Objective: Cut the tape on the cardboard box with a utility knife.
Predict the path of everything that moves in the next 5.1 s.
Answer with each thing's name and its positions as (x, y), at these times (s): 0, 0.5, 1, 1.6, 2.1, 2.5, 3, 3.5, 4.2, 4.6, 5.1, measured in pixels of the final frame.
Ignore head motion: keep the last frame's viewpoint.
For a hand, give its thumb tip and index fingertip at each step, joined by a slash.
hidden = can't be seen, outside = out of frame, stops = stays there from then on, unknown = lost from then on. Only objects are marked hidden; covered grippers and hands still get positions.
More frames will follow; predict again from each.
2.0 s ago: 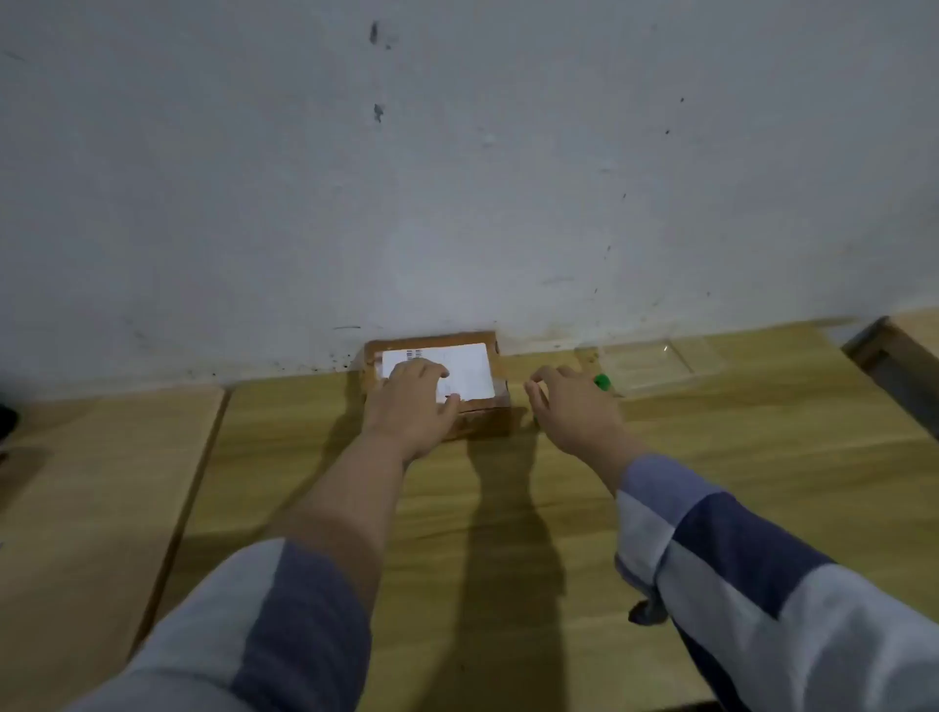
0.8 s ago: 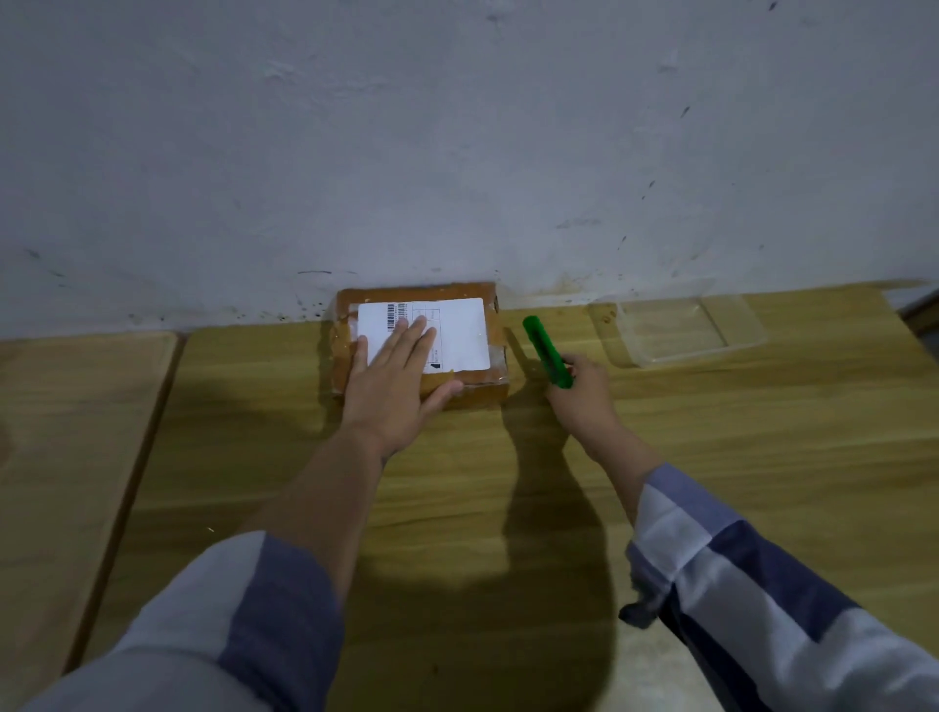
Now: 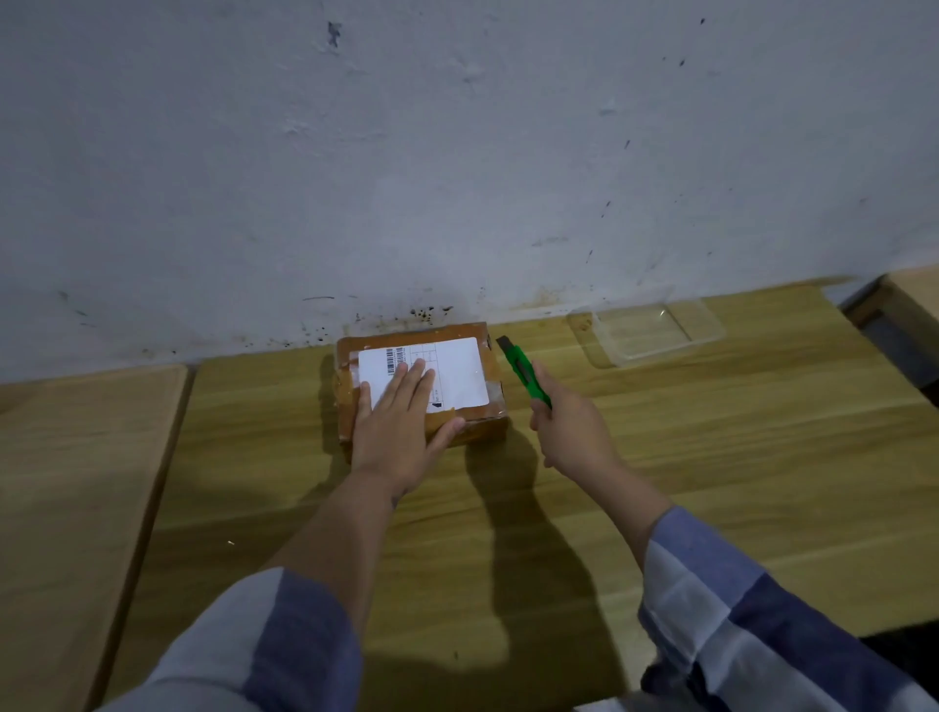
brown cardboard box with white label: (423, 385) (423, 385) (423, 385) (423, 385) (423, 385) (426, 395) (432, 395) (464, 389) (477, 404) stops
green utility knife: (531, 382) (523, 381) (513, 381) (505, 390) (519, 430) (527, 400) (541, 360) (548, 360) (558, 393) (553, 397) (546, 387)
left hand: (461, 414)/(429, 362) (460, 413)/(429, 362) (459, 413)/(428, 361) (458, 411)/(427, 361) (459, 413)/(428, 363) (472, 408)/(441, 374) (457, 407)/(454, 349) (498, 409)/(465, 354) (508, 429)/(476, 370) stops
right hand: (534, 400)/(538, 351) (527, 391)/(531, 349) (506, 398)/(515, 364) (513, 412)/(508, 362) (531, 454)/(524, 396) (505, 418)/(517, 385) (505, 385)/(512, 365) (513, 382)/(531, 354) (559, 405)/(561, 363) (560, 408)/(559, 367) (556, 400)/(551, 356)

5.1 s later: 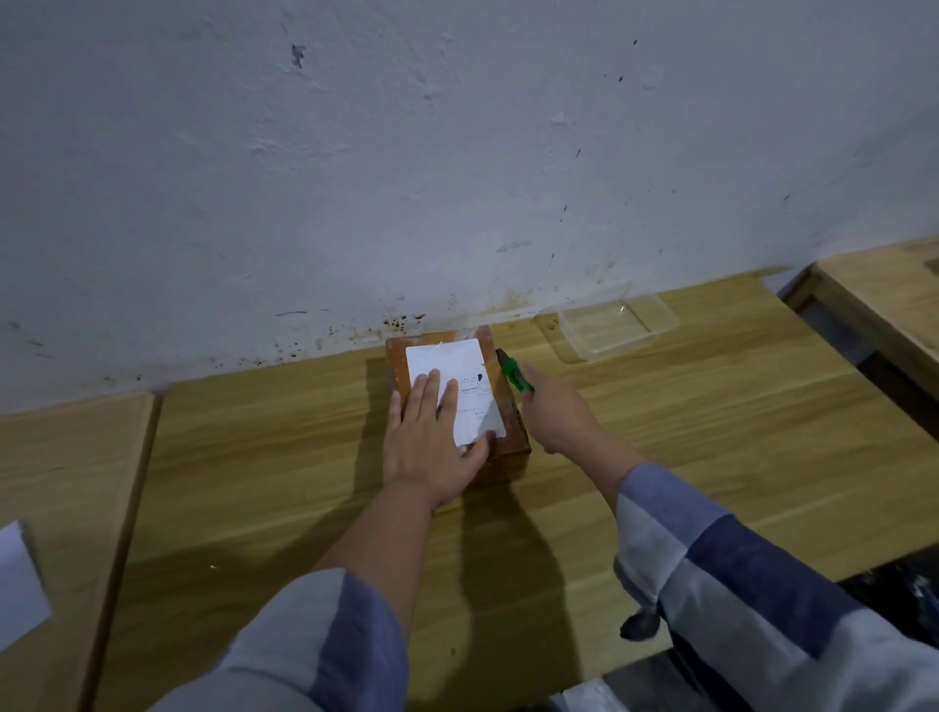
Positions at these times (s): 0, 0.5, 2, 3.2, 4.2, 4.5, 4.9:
green utility knife: (521, 382) (522, 402) (528, 433) (591, 483) (571, 490) (551, 511) (538, 530)
left hand: (487, 426)/(450, 372) (490, 426)/(450, 372) (491, 426)/(450, 374) (517, 459)/(480, 393) (503, 488)/(481, 400) stops
right hand: (531, 393)/(522, 354) (533, 423)/(529, 370) (552, 477)/(542, 406) (587, 483)/(594, 429) (570, 492)/(577, 446) (552, 513)/(559, 461) (537, 542)/(545, 478)

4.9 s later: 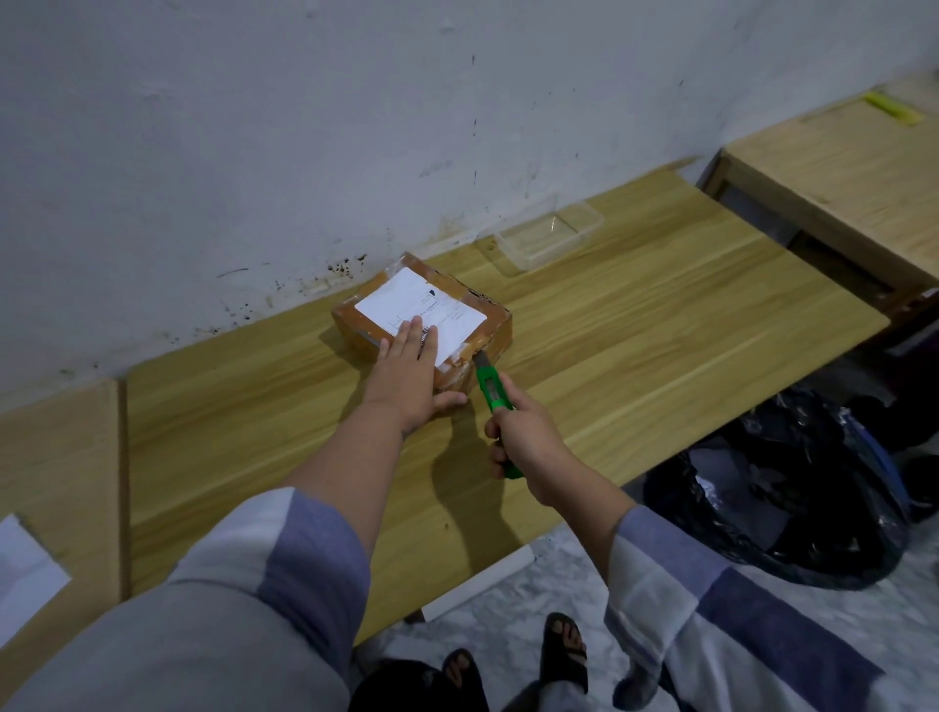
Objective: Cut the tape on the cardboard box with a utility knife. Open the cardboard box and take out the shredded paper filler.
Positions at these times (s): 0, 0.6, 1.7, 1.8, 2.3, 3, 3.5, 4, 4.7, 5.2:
brown cardboard box with white label: (423, 326) (423, 326) (423, 326) (423, 328) (426, 341) (425, 342) (399, 341) (394, 369) (394, 405) (393, 416)
green utility knife: (499, 410) (490, 430) (531, 388) (536, 365) (499, 282) (491, 289) stops
left hand: (467, 391)/(430, 318) (460, 392)/(428, 319) (470, 391)/(429, 323) (465, 364)/(426, 315) (444, 305)/(402, 277) (443, 303)/(402, 278) (435, 305)/(405, 275) (405, 393)/(364, 352) (401, 451)/(298, 396) (372, 420)/(313, 381)
right hand: (498, 418)/(498, 367) (490, 441)/(490, 383) (528, 383)/(524, 342) (520, 361)/(528, 321) (490, 279)/(500, 267) (408, 255)/(393, 254) (432, 259)/(425, 259) (466, 339)/(466, 326) (430, 429)/(421, 409) (417, 386)/(422, 386)

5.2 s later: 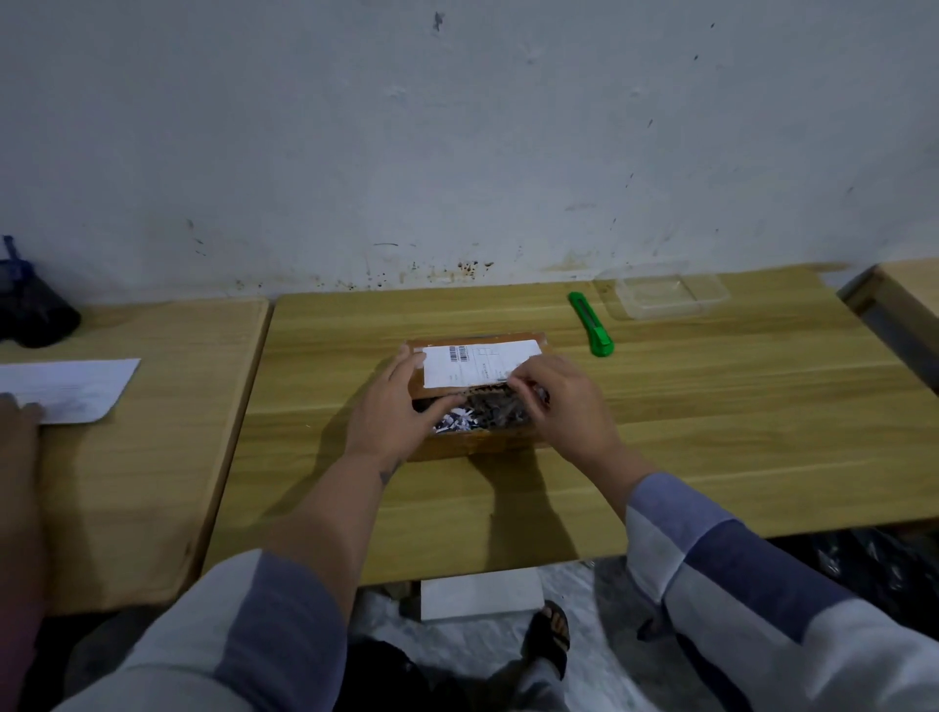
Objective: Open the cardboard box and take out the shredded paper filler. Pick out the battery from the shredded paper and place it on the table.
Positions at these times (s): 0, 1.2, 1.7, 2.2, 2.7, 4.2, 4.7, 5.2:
brown cardboard box with white label: (477, 402) (477, 374) (479, 365) stops
bunch of white shredded paper: (478, 414) (478, 414) (478, 414) (472, 393) (474, 400) (719, 378) (728, 412) (785, 400)
left hand: (465, 395)/(425, 348) (441, 264)/(429, 237) (459, 326)/(436, 281) (472, 428)/(459, 341) (469, 425)/(467, 346) (724, 388)/(725, 322) (739, 431)/(729, 362) (811, 403)/(773, 354)
right hand: (514, 379)/(516, 382) (508, 250)/(499, 234) (508, 322)/(507, 285) (491, 420)/(488, 349) (488, 421)/(478, 351) (738, 392)/(735, 323) (759, 430)/(749, 366) (823, 408)/(795, 357)

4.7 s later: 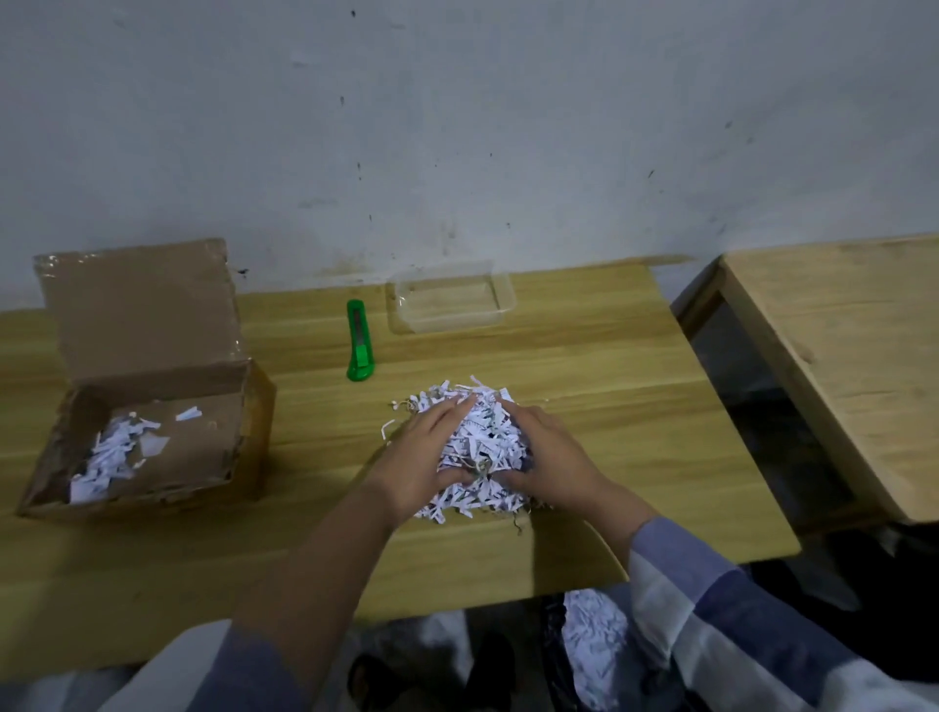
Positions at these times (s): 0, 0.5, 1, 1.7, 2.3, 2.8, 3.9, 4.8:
bunch of white shredded paper: (474, 448) (508, 441) (510, 446) (505, 452) stops
mint-green and red battery bundle: hidden hidden hidden (516, 408) (508, 414) (518, 395) (481, 364) (479, 375)
left hand: (473, 473)/(471, 392) (515, 451)/(503, 385) (482, 432)/(485, 414) (494, 434)/(487, 393) (492, 447)/(480, 392) (493, 457)/(482, 392) (476, 377)/(455, 353) (468, 392)/(464, 360)
right hand: (493, 473)/(499, 394) (548, 452)/(536, 387) (576, 444)/(551, 426) (522, 414)/(531, 419) (513, 419)/(538, 447) (532, 395)/(535, 386) (545, 407)/(533, 402) (545, 360)/(538, 360)

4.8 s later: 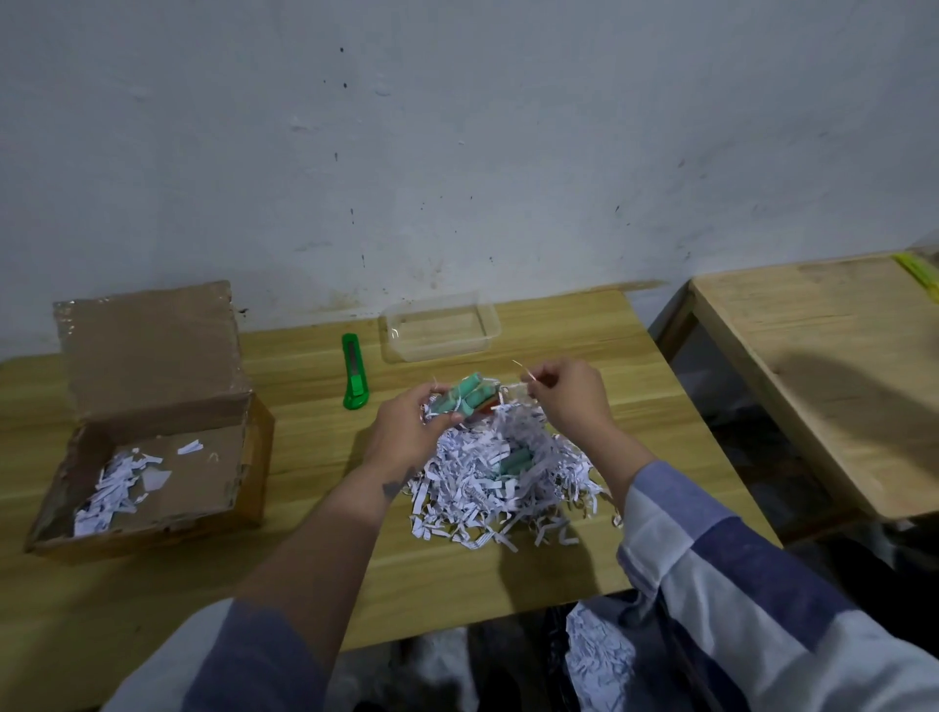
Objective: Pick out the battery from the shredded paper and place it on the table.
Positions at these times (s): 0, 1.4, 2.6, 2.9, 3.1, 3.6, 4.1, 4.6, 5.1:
mint-green and red battery bundle: (468, 396) (554, 344) (564, 364) stops
mint-green battery bundle: (515, 462) (515, 462) (515, 462) (515, 462) (515, 462) (515, 467) (529, 407) (532, 374) (609, 372)
left hand: (459, 412)/(453, 383) (520, 389)/(498, 353) (499, 424)/(500, 409) (498, 432)/(495, 396) (498, 459)/(501, 432) (480, 488)/(483, 436) (492, 474)/(485, 432) (501, 416)/(508, 412) (509, 459)/(499, 418)
right hand: (529, 379)/(523, 380) (568, 317)/(573, 320) (580, 343)/(583, 340) (558, 366)/(554, 356) (517, 432)/(507, 434) (526, 471)/(510, 437) (540, 434)/(545, 404) (533, 399)/(539, 390) (600, 379)/(623, 388)

